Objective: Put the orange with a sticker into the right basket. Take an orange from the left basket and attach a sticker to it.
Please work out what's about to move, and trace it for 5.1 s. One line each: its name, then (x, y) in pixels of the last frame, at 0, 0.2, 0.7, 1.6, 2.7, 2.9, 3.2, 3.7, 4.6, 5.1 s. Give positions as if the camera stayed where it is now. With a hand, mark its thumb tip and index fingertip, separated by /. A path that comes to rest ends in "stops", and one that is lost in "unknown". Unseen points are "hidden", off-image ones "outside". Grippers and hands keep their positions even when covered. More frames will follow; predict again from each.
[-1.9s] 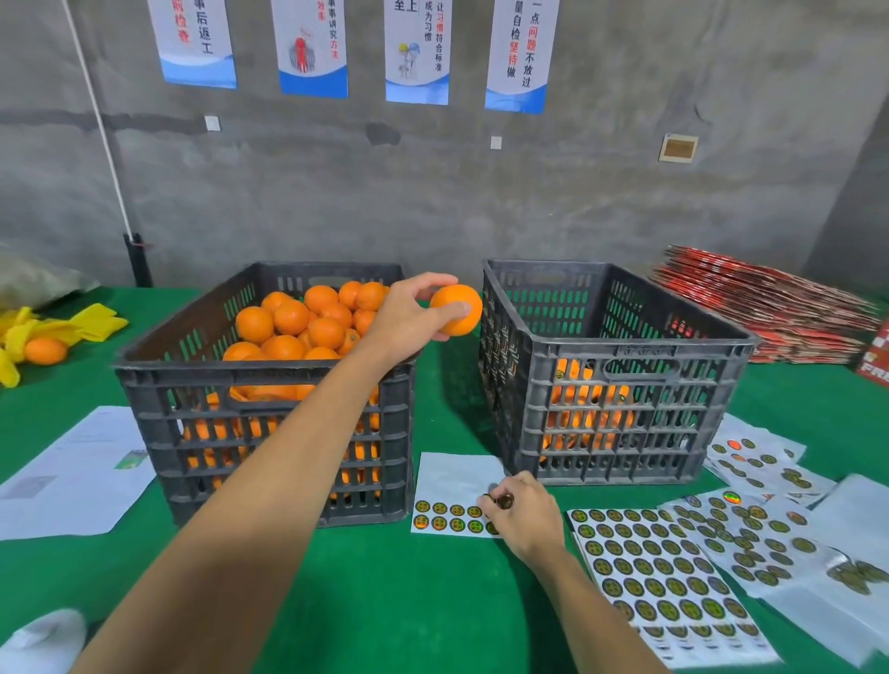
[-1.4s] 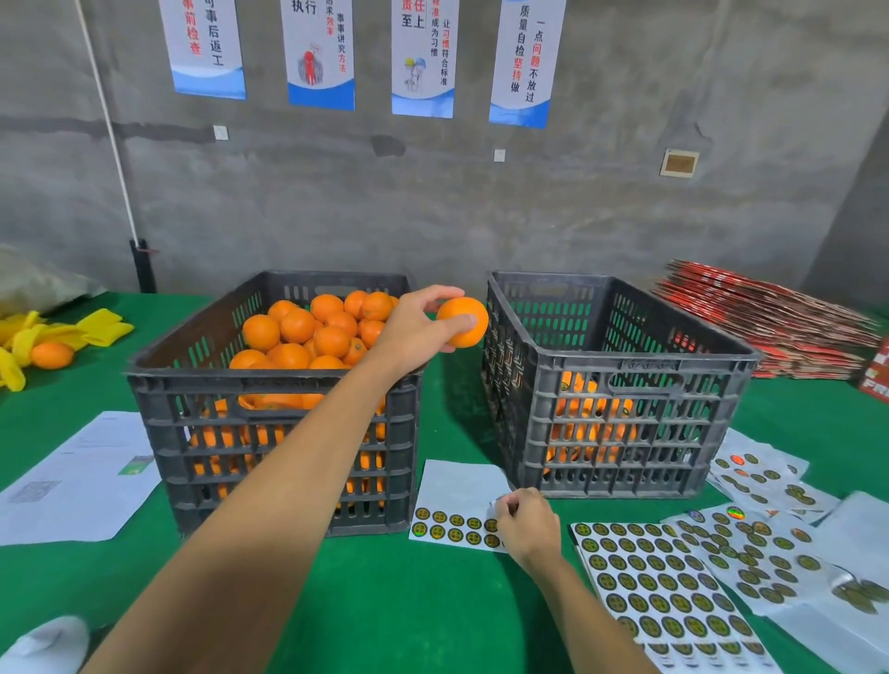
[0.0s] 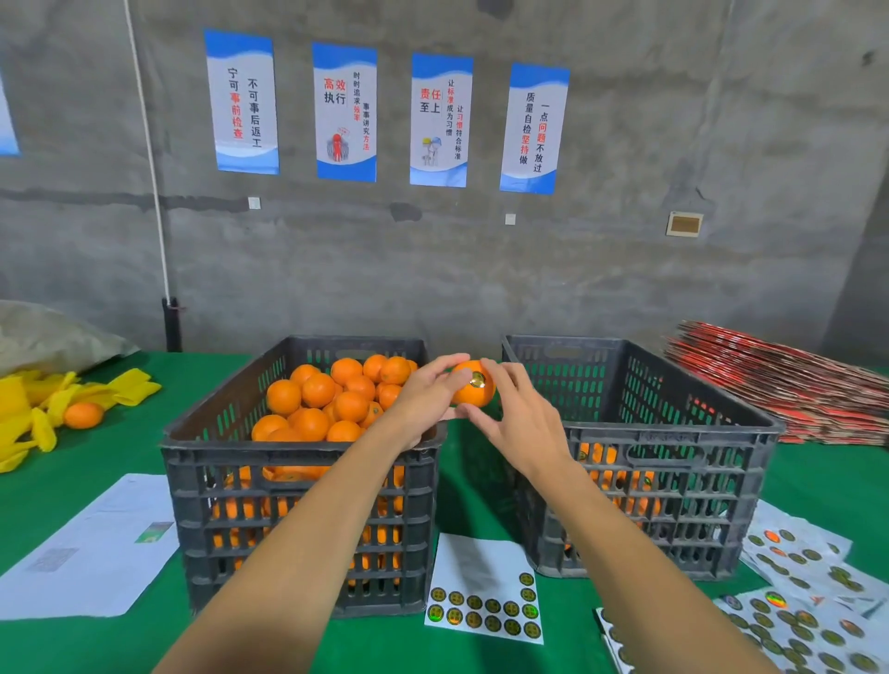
orange: (472, 385) (508, 378) hidden hidden hidden hidden hidden hidden hidden hidden
orange: hidden hidden hidden (403, 371) (425, 366) (458, 375) (461, 390) (435, 387) (433, 386) (420, 387)
round holographic sticker: (476, 379) (514, 380) hidden hidden hidden hidden hidden hidden hidden hidden
round holographic sticker: (438, 595) (438, 595) (438, 595) (438, 595) (438, 595) (438, 595) (438, 595) (438, 595) (464, 537) (431, 356)
left hand: (468, 371)/(469, 353) (465, 366)/(466, 352) (442, 383)/(446, 368) (401, 391)/(402, 350) (446, 372)/(420, 343) (484, 385)/(446, 346) (486, 404)/(449, 351) (460, 389)/(416, 358) (457, 383)/(428, 354) (406, 352)/(432, 356)
right hand: (466, 404)/(485, 362) (501, 397)/(521, 355) (552, 370)/(572, 342) (415, 374)/(417, 342) (451, 395)/(448, 391) (462, 487)/(460, 479) (438, 616)/(446, 591) (431, 629)/(441, 600) (467, 535)/(462, 550) (440, 355)/(438, 351)

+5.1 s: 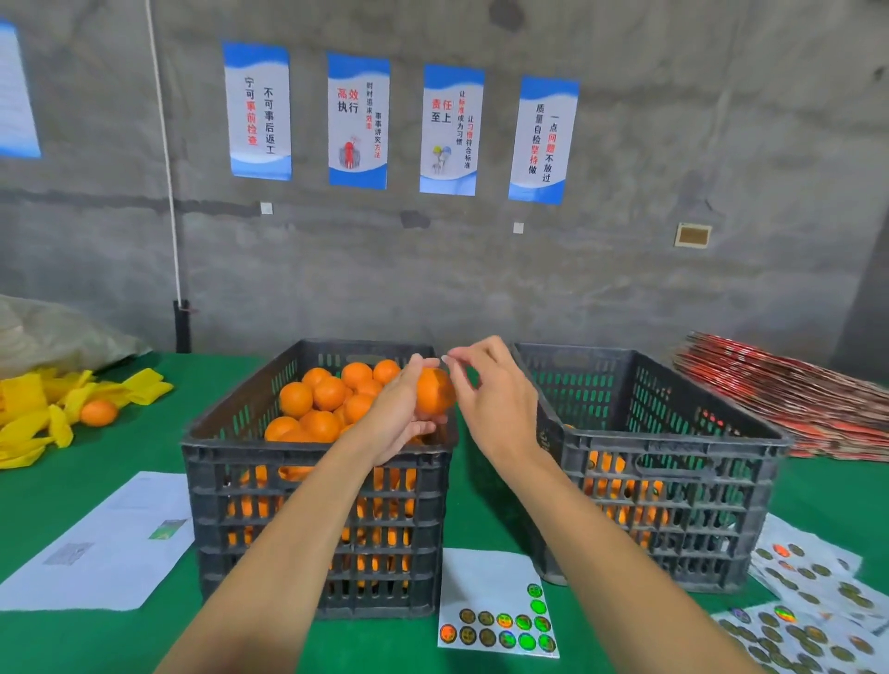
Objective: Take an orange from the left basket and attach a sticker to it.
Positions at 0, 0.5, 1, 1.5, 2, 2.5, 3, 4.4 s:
orange: (432, 392) (433, 398) (557, 383) hidden hidden hidden hidden hidden
left hand: (419, 357)/(445, 362) (425, 371)/(440, 378) (392, 422)/(390, 393) (379, 450)/(366, 426) (393, 451)/(368, 435) (401, 428)/(378, 404) (523, 437)/(511, 394) (518, 436)/(503, 393)
right hand: (453, 361)/(451, 357) (429, 422)/(442, 374) (549, 395)/(567, 359) (584, 411)/(577, 382) (583, 410)/(575, 388) (581, 422)/(568, 400) (489, 552)/(488, 549) (467, 616)/(460, 615)

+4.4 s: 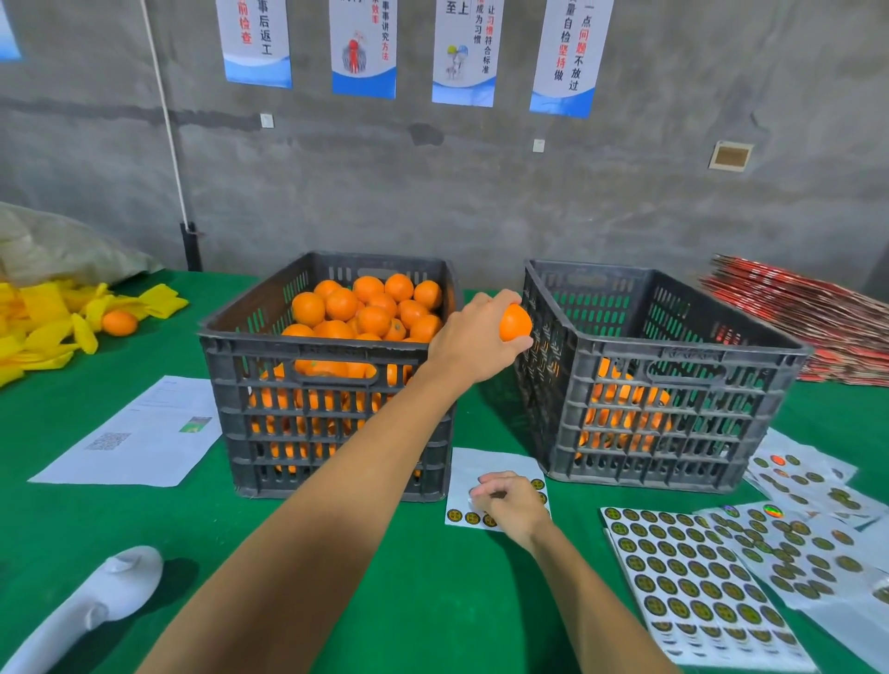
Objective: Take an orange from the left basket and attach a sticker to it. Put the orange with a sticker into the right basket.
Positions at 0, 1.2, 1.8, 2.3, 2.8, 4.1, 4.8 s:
orange: (511, 324) (478, 295) (607, 305) hidden hidden hidden hidden
orange: hidden hidden hidden hidden (425, 305) (509, 326) (508, 321)
round holographic sticker: (491, 503) (491, 503) (491, 503) (491, 503) (491, 503) hidden (494, 484)
left hand: (531, 338)/(518, 297) (468, 268)/(484, 266) (408, 307)/(418, 293) unknown
right hand: (474, 502)/(468, 501) (475, 325)/(491, 283) (608, 311)/(623, 288) (597, 318)/(592, 301) (600, 322)/(593, 303) (481, 504)/(482, 502) (504, 478)/(502, 491)

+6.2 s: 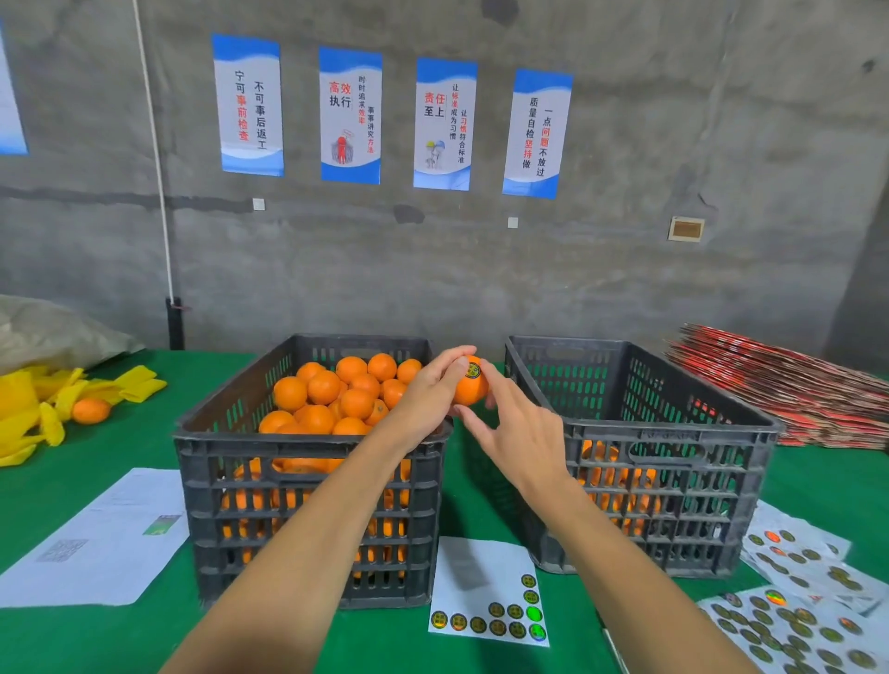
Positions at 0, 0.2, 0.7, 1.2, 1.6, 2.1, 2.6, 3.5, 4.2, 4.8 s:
orange: (467, 382) (483, 381) (563, 375) hidden hidden hidden hidden hidden hidden hidden
orange: hidden hidden hidden hidden hidden hidden (412, 379) (487, 414) stops
round holographic sticker: (472, 370) (491, 369) hidden hidden hidden hidden hidden hidden hidden hidden
left hand: (466, 358)/(475, 346) (472, 355)/(470, 346) (441, 359)/(441, 370) (424, 388)/(427, 372) (391, 439)/(384, 396) (397, 412)/(420, 389) (424, 390)/(404, 363) (500, 442)/(485, 387) stops
right hand: (458, 404)/(484, 362) (470, 396)/(500, 359) (559, 380)/(581, 349) (517, 379)/(529, 347) (440, 392)/(435, 369) (437, 395)/(425, 386) (440, 393)/(430, 388) (429, 628)/(435, 612) (438, 612)/(439, 610) (441, 608)/(443, 602)

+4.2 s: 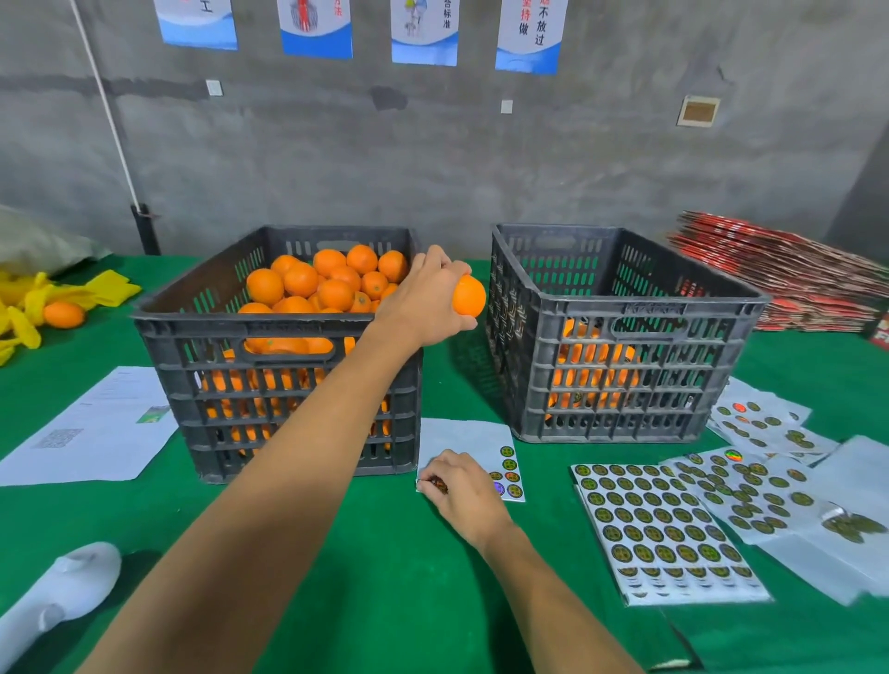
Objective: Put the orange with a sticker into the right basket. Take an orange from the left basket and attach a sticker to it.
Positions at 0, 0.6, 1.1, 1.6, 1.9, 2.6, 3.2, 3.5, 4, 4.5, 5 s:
orange: (465, 296) (465, 294) (466, 293) (466, 281) (437, 251) (435, 255) (438, 257) (446, 257) (456, 261) (454, 264) (509, 241)
round holographic sticker: hidden (430, 477) (437, 444) (445, 409) (463, 272) (445, 247) (454, 249) (456, 253) (451, 262) (454, 262) hidden
left hand: (478, 323)/(465, 267) (477, 320)/(465, 265) (480, 318)/(465, 262) (487, 295)/(461, 254) (440, 231)/(445, 211) (436, 226)/(448, 219) (445, 226)/(450, 238) (433, 215)/(444, 237) (455, 239)/(457, 234) (452, 241)/(454, 234) (400, 257)/(406, 264)
right hand: (423, 476)/(424, 475) (426, 473)/(427, 468) (444, 501)/(439, 490) (443, 412)/(442, 421) (470, 274)/(464, 265) (464, 245)/(452, 237) (449, 252)/(461, 236) (440, 260)/(463, 233) (452, 259)/(479, 252) (452, 261)/(470, 238) (492, 241)/(525, 208)

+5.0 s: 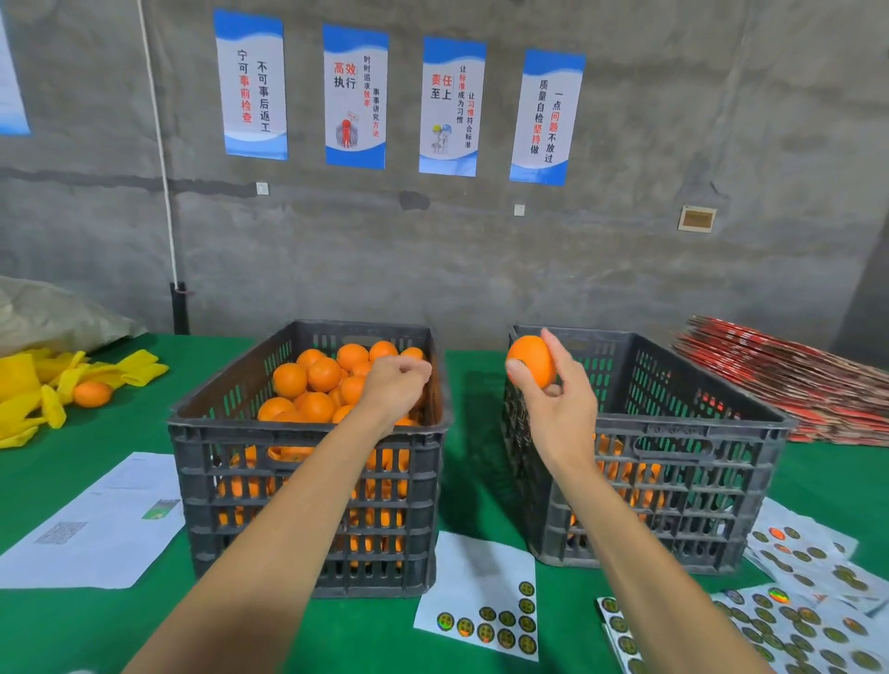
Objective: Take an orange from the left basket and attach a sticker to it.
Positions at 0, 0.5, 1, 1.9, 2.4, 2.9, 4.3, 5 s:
partly used white sticker sheet: (481, 593) (481, 593) (481, 593) (481, 593) (474, 600) (473, 609) (482, 604) (496, 605)
right hand: (514, 361)/(546, 330) (572, 389)/(580, 354) (489, 502)/(485, 493) (435, 617)/(435, 610) (431, 633)/(425, 618) (431, 638)/(424, 629) (440, 620)/(439, 617) (449, 603)/(453, 605)

